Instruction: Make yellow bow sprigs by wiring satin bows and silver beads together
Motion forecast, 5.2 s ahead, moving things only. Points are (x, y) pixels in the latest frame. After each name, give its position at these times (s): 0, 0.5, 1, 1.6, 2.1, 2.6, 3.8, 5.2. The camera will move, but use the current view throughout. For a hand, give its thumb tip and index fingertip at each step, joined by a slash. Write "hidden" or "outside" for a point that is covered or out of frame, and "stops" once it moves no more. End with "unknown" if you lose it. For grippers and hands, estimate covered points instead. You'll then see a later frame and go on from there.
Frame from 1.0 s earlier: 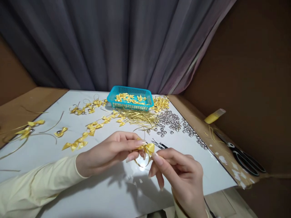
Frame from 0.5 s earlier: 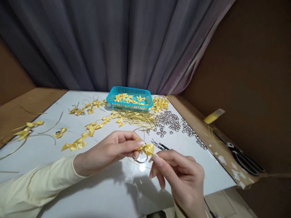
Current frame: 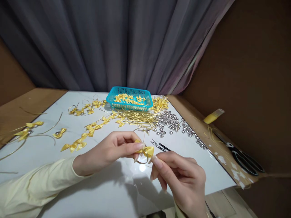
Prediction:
yellow satin bow with silver bead and gold cord: (145, 150) (145, 149) (145, 151) (146, 154) (145, 157) (146, 153) (147, 153) (145, 150)
left hand: (144, 144)/(142, 154) (144, 143)/(142, 153) (144, 145)/(142, 155) (145, 150)/(142, 158) (147, 153)/(143, 161) (145, 151)/(141, 157) (145, 151)/(143, 160) (143, 147)/(139, 155)
right hand: (155, 159)/(151, 170) (155, 157)/(151, 169) (155, 158)/(151, 171) (155, 162)/(152, 181) (151, 162)/(144, 174) (151, 161)/(145, 167) (151, 158)/(147, 168) (149, 157)/(144, 168)

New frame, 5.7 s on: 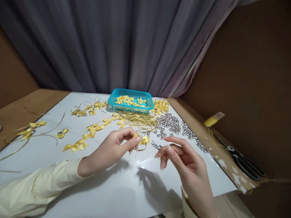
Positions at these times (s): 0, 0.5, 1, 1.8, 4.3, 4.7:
yellow satin bow with silver bead and gold cord: (143, 140) (139, 132) (142, 140) (142, 147) (143, 153) (145, 153)
left hand: (141, 137)/(138, 147) (139, 129)/(137, 139) (141, 136)/(137, 146) (141, 146)/(139, 153) (142, 150)/(140, 158) (144, 152)/(141, 160)
right hand: (168, 147)/(164, 141) (170, 142)/(168, 135) (181, 139)/(180, 133) (186, 142)/(188, 134) unknown

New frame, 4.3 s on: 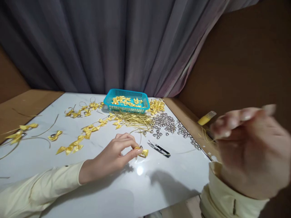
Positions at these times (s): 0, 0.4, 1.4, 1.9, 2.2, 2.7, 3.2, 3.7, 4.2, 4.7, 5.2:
yellow satin bow with silver bead and gold cord: (142, 152) (144, 152) (148, 163) (147, 158) (145, 159) (143, 158) (143, 160) (142, 164) (142, 165) (141, 164) (139, 164)
left hand: (140, 149)/(138, 157) (142, 151)/(140, 158) (146, 167)/(144, 165) (148, 159)/(145, 161) (147, 160)/(144, 160) (146, 161)/(144, 161) (148, 154)/(145, 162) (147, 159)/(143, 173) (146, 165)/(140, 175) (141, 165)/(138, 174) (140, 164)/(136, 172)

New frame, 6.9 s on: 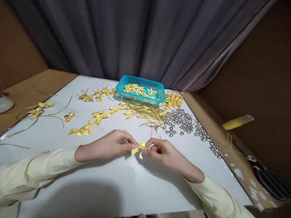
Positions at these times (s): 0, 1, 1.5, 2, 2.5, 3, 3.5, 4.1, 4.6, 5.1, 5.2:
yellow satin bow with silver bead and gold cord: (139, 148) (137, 159) (136, 162) (136, 163) (135, 161) (135, 161) (136, 161) (138, 162) (139, 162) (137, 164) (137, 165)
left hand: (139, 146)/(136, 152) (138, 157)/(135, 164) (137, 160)/(134, 167) (132, 161)/(134, 168) (130, 159)/(128, 170) (131, 160)/(126, 171) (134, 159)/(129, 171) (135, 159)/(135, 166) (137, 160)/(136, 166) (137, 162)/(135, 167) (138, 165)/(135, 167)
right hand: (142, 151)/(147, 155) (144, 159)/(141, 160) (140, 161)/(139, 158) (141, 171)/(144, 158) (139, 166)/(152, 174) (137, 165)/(148, 174) (142, 165)/(147, 171) (141, 167)/(147, 168) (141, 172)/(139, 162) (142, 169)/(140, 172) (142, 169)/(140, 174)

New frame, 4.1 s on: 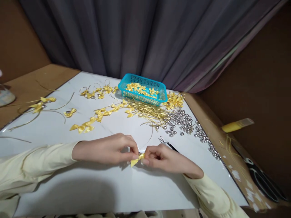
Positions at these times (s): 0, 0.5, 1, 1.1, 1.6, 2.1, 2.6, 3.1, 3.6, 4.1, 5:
yellow satin bow with silver bead and gold cord: (138, 159) (140, 160) (138, 162) (138, 162) (139, 161) (140, 162) (139, 167) (140, 163) (139, 158) (138, 148) (137, 145)
left hand: (136, 156)/(135, 163) (138, 157)/(136, 163) (138, 160)/(135, 164) (139, 162)/(136, 164) (139, 161)/(137, 165) (138, 167)/(137, 166) (139, 167)/(136, 172) (139, 163)/(137, 169) (140, 157)/(136, 163) (138, 146)/(137, 149) (137, 142)/(133, 145)
right hand: (141, 164)/(148, 166) (142, 169)/(140, 160) (142, 166)/(140, 169) (142, 166)/(140, 171) (142, 163)/(144, 172) (143, 170)/(146, 171) (142, 170)/(145, 174) (143, 170)/(145, 168) (148, 164)/(149, 169) (173, 125)/(168, 130) (179, 129)/(172, 121)

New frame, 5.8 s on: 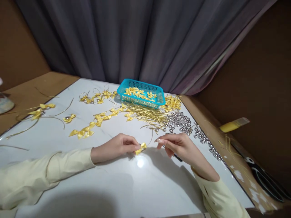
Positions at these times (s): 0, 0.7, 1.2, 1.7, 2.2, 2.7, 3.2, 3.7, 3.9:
yellow satin bow with silver bead and gold cord: (141, 148) (143, 143) (143, 139) (143, 139) (142, 138) (142, 137) (141, 136) (143, 140) (144, 141)
left hand: (142, 148)/(139, 153) (143, 143)/(142, 151) (142, 139)/(141, 145) (141, 139)/(143, 145) (142, 138)/(143, 144) (141, 138)/(141, 144) (140, 135)/(142, 142) (141, 140)/(141, 147) (142, 142)/(142, 149)
right hand: (158, 139)/(157, 147) (158, 145)/(154, 154) (151, 153)/(152, 164) (151, 152)/(151, 165) (150, 151)/(150, 164) (148, 148)/(146, 162) (147, 148)/(143, 156) (155, 152)/(147, 154) (158, 152)/(150, 156)

